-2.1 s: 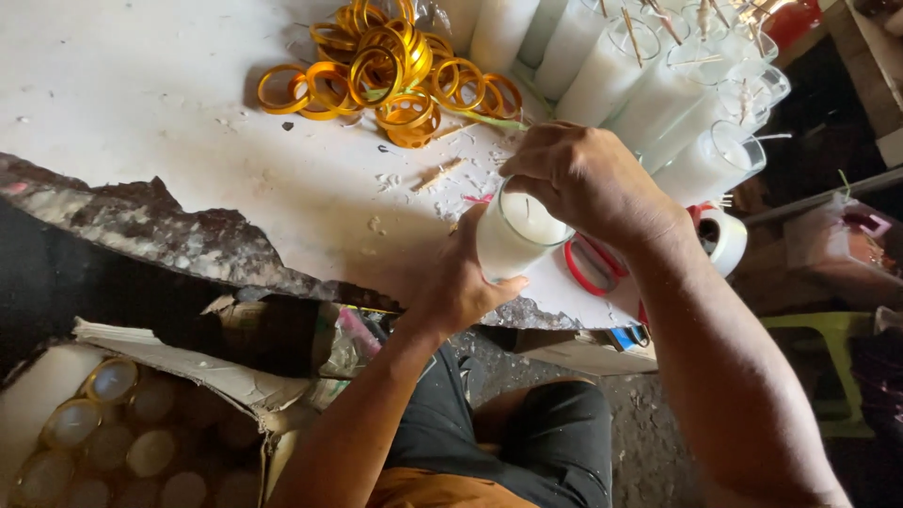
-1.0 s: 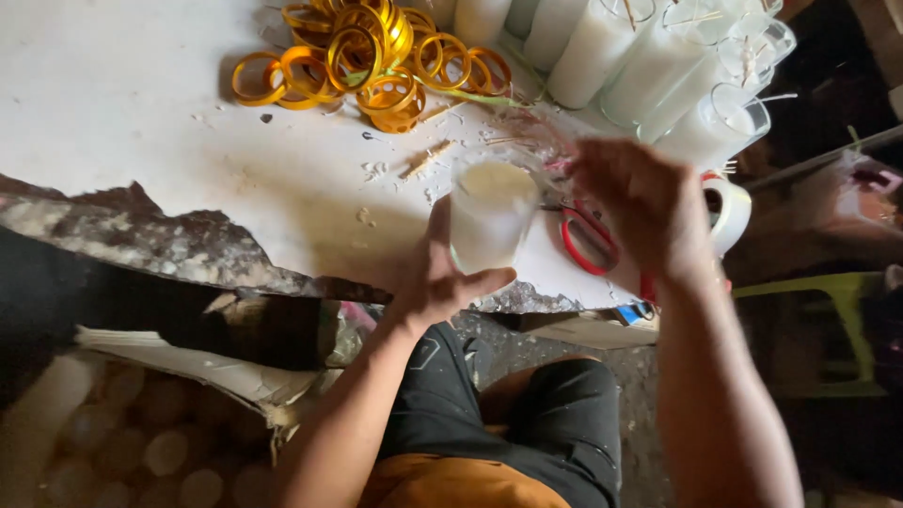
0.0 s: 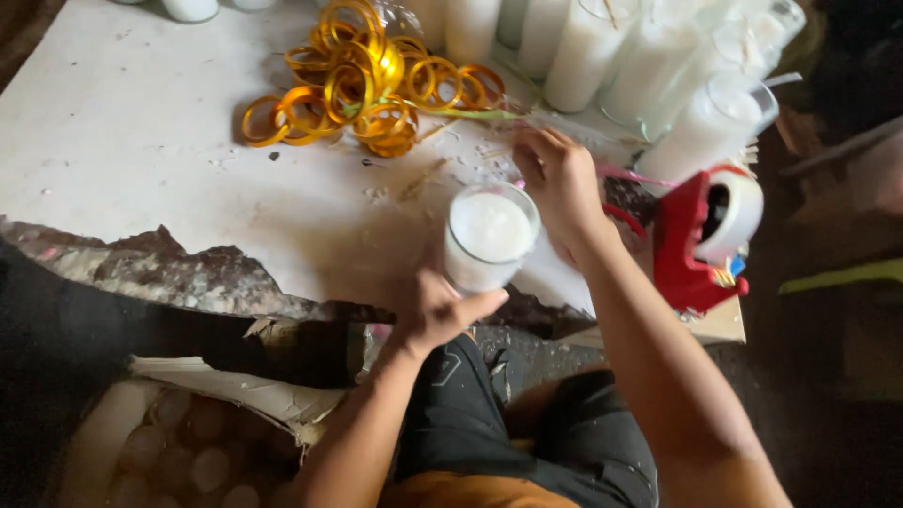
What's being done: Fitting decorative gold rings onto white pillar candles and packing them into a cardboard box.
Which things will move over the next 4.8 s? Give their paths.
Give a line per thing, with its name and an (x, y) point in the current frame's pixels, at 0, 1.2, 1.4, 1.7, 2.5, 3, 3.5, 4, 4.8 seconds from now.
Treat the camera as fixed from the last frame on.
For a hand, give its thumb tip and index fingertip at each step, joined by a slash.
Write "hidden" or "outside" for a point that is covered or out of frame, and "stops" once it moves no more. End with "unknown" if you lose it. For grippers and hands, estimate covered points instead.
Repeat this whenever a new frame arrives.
white candle in glass jar: (488, 240) (513, 240) (488, 277) (443, 279) (445, 285) (438, 281) (456, 287) (454, 282) (445, 267)
gold ring: hidden (612, 234) (622, 246) (492, 287) (585, 228) (555, 229) (520, 267) (555, 222) (558, 203)
left hand: (515, 292)/(470, 212) (541, 269)/(490, 148) (495, 307)/(459, 210) (444, 297)/(376, 251) (423, 314)/(380, 288) (425, 321)/(372, 288) (447, 335)/(405, 297) (449, 339)/(409, 294) (440, 308)/(396, 280)
right hand: (518, 150)/(514, 146) (597, 271)/(597, 255) (599, 282)/(597, 265) (519, 321)/(494, 307) (477, 339)/(459, 328) (534, 265)/(525, 261) (537, 297)/(526, 293) (543, 248)/(538, 242) (568, 254)/(547, 254)

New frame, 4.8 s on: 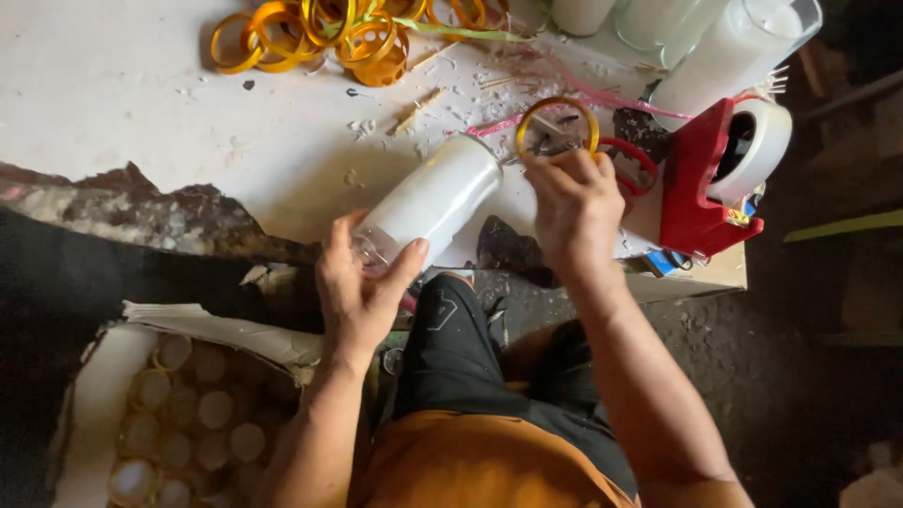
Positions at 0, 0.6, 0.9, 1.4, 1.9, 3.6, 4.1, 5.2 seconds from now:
white candle in glass jar: (430, 205) (436, 217) (437, 211) (444, 212) (446, 212) (446, 207) (467, 212) (495, 203)
gold ring: (556, 134) (585, 143) (559, 141) (522, 165) (543, 142) (550, 149) (573, 123) (584, 91)
left hand: (425, 248)/(379, 219) (439, 272)/(375, 213) (441, 267)/(381, 214) (446, 265)/(389, 215) (453, 261)/(396, 207) (446, 252)/(386, 204) (455, 271)/(437, 238) (498, 253)/(485, 143)
right hand: (565, 191)/(543, 192) (553, 184)/(532, 188) (519, 198)/(513, 200) (515, 188)/(511, 200) (534, 175)/(519, 173) (532, 165)/(539, 178) (525, 182)/(530, 193) (568, 172)/(550, 168)

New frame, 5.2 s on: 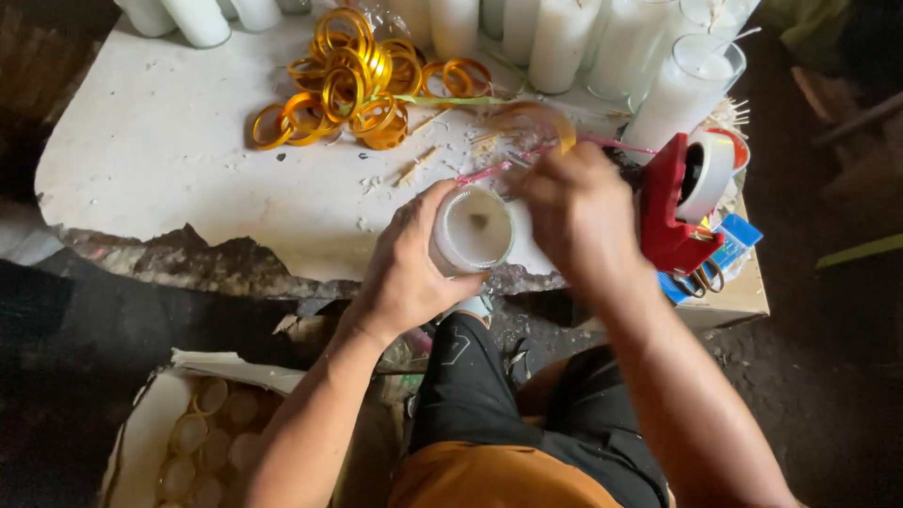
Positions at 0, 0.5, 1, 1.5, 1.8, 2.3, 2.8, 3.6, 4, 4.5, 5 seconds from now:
white candle in glass jar: (470, 231) (452, 230) (456, 238) (418, 212) (414, 250) (417, 300) (437, 292) (436, 298) (418, 300) (402, 306) (399, 317)
gold ring: (528, 138) (525, 182) (503, 183) (558, 217) (534, 219) (432, 280) (529, 187) (468, 265) (501, 215) (438, 263) (491, 208)
left hand: (479, 274)/(454, 184) (475, 266)/(434, 183) (473, 273)/(441, 191) (442, 221)/(360, 180) (425, 283)/(342, 241) (425, 336)/(367, 300) (425, 336)/(401, 311) (451, 353)/(393, 318) (401, 339)/(411, 325) (358, 333)/(409, 323) (347, 339)/(429, 316)
right hand: (525, 201)/(510, 199) (515, 224)/(490, 219) (506, 219)/(496, 231) (541, 244)/(540, 228) (515, 256)/(507, 242) (465, 297)/(459, 292) (500, 235)/(497, 236) (467, 325)/(448, 320) (516, 264)/(499, 257) (466, 278)/(448, 287) (479, 244)/(471, 243)

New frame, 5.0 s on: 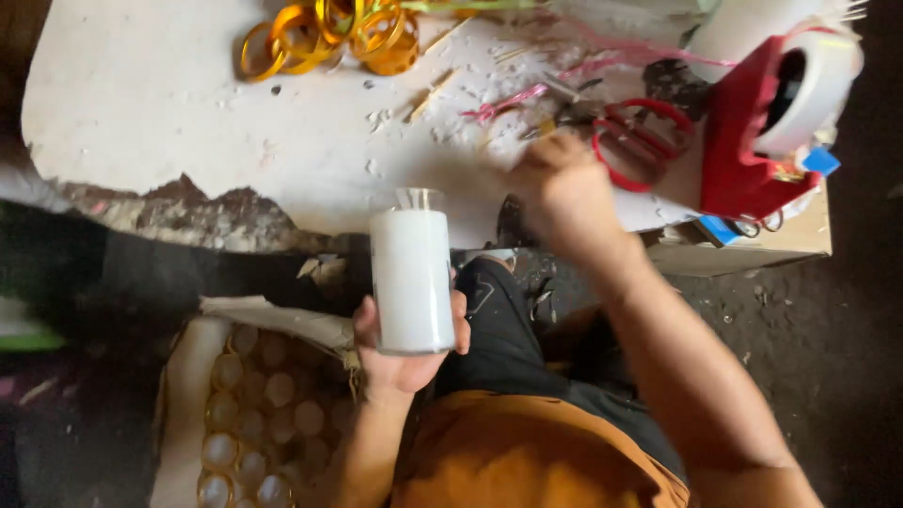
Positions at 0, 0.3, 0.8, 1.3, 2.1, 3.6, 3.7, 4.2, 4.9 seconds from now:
white candle in glass jar: (412, 274) (465, 226) (547, 156) (543, 157) (553, 165) (558, 154) stops
gold ring: (519, 141) (601, 91) (583, 100) (558, 120) (563, 130) (566, 123) stops
strip of clear tape: hidden hidden hidden hidden hidden hidden hidden (842, 295) (743, 271)
left hand: (356, 298)/(446, 271) (516, 270)/(523, 260) (582, 207)/(512, 76) (573, 187)/(534, 83) (548, 211)/(508, 65) (627, 285)/(639, 287) (727, 288)/(742, 267) (730, 163)/(787, 218) (679, 238)/(699, 237)
right hand: (504, 187)/(494, 186) (594, 132)/(586, 120) (603, 143)/(600, 134) (568, 166)/(567, 159) (600, 183)/(640, 100) (865, 155)/(893, 137) (842, 147)/(855, 131) (822, 416)/outside (776, 322)/(846, 288)

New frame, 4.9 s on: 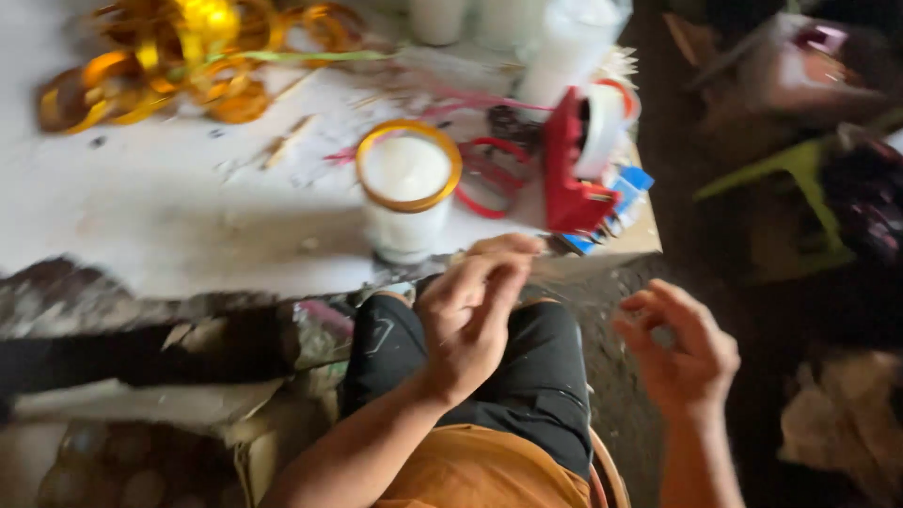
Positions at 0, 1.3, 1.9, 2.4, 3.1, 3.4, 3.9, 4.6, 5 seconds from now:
white candle in glass jar: (408, 193) (423, 176) (393, 187) (403, 178) (402, 203) (412, 189) (398, 197) (393, 162) (390, 170)
gold ring: (408, 165) (422, 155) (395, 158) (402, 159) (402, 173) (411, 164) (398, 167) (392, 138) (389, 139)
strip of clear tape: (578, 282) (496, 227) (431, 183) (450, 227) (439, 185) hidden hidden hidden hidden
left hand: (517, 263)/(533, 260) (466, 211)/(390, 108) (402, 230)/(343, 111) (439, 212)/(358, 110) (404, 256)/(370, 108) (436, 230)/(381, 110) (403, 241)/(382, 121) (438, 201)/(369, 102) (425, 239)/(426, 231)
right hand: (616, 320)/(654, 285) (532, 236)/(533, 235) (431, 186)/(424, 164) (469, 227)/(469, 227) (443, 220)/(431, 125) (456, 128)/(438, 104) (440, 154)/(421, 133) (434, 126)/(428, 97) (666, 157)/(674, 144)

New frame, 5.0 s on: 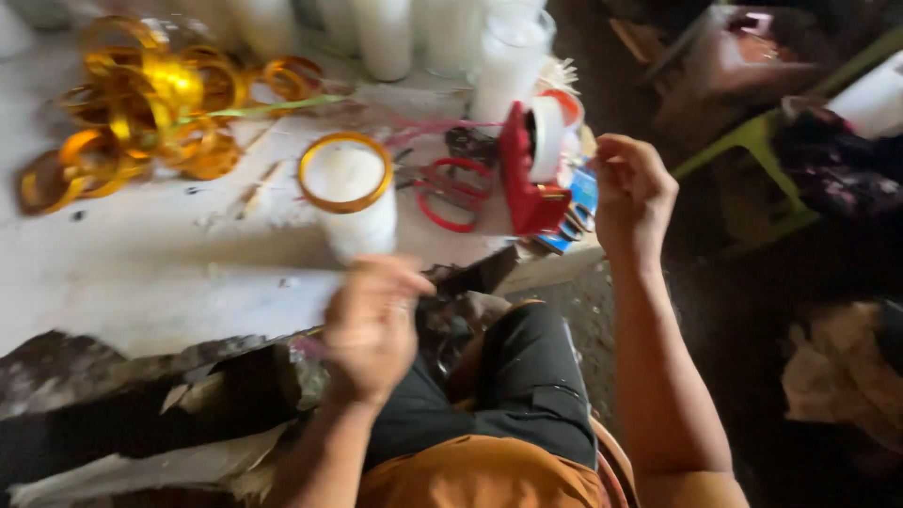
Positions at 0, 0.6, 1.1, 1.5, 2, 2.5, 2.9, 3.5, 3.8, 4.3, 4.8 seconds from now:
white candle in glass jar: (351, 198) (351, 198) (351, 198) (351, 198) (351, 198) (351, 198) (354, 182) (341, 209) (325, 208) (328, 206) (337, 206)
gold ring: (344, 172) (344, 172) (344, 172) (344, 172) (344, 172) (344, 172) (349, 165) (335, 181) (317, 195) (322, 191) (330, 181)
strip of clear tape: hidden (592, 268) (565, 289) (488, 269) (384, 229) (387, 222) (387, 283) (374, 166) (368, 218) (368, 172) hidden
left hand: (388, 258)/(388, 251) (520, 196)/(569, 214) (554, 212)/(567, 220) (419, 258)/(428, 254) (287, 212)/(291, 199) (294, 168)/(267, 166) (401, 197)/(305, 151) (371, 271)/(345, 168) (378, 216)/(261, 156) (368, 232)/(277, 149) (362, 247)/(278, 137)
right hand: (600, 151)/(603, 139) (612, 336)/(660, 304) (570, 363)/(590, 344) (555, 283)/(573, 255) (475, 225)/(466, 222) (472, 240)/(467, 236) (418, 324)/(420, 320) (374, 182)/(360, 165) (368, 225)/(360, 212) (370, 177)/(387, 168) (388, 155)/(377, 140)

